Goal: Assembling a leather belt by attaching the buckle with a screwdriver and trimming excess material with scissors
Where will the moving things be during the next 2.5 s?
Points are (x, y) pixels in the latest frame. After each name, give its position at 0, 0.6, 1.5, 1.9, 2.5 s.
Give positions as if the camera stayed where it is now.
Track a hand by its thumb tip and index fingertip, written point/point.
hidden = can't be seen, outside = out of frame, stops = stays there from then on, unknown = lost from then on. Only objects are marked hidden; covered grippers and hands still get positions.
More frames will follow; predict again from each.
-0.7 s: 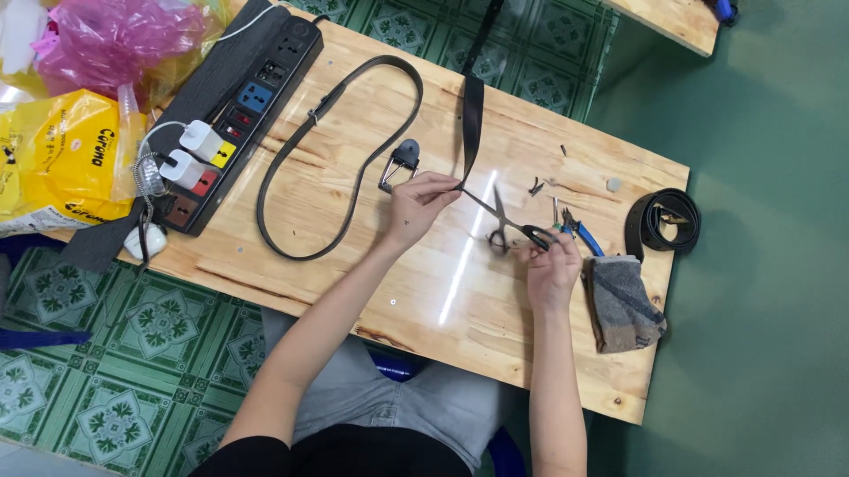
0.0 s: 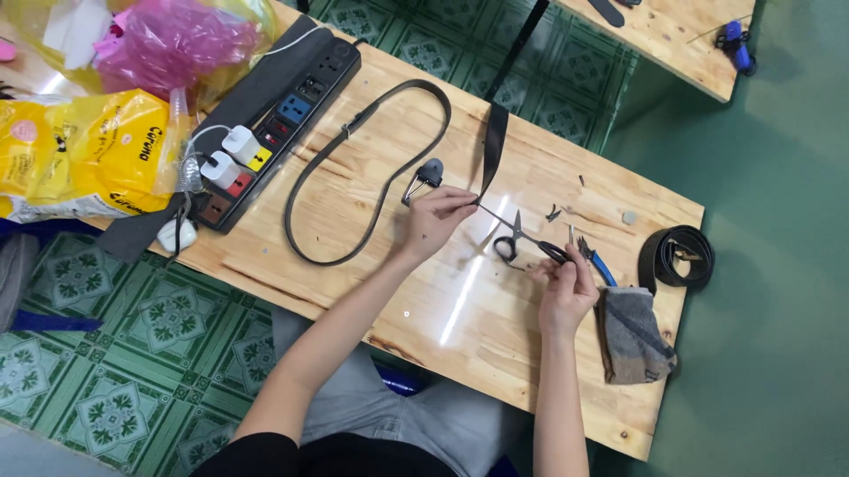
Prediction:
black-handled scissors: (519, 235) (521, 232) (517, 243) (530, 252) (518, 247)
left hand: (476, 207)/(475, 195) (479, 210)/(478, 200) (475, 209)/(477, 201) (486, 219)/(491, 214) (488, 211)/(492, 206)
right hand: (566, 263)/(567, 248) (568, 265)/(562, 256) (562, 276)/(561, 277) (593, 265)/(592, 251) (534, 260)/(548, 252)

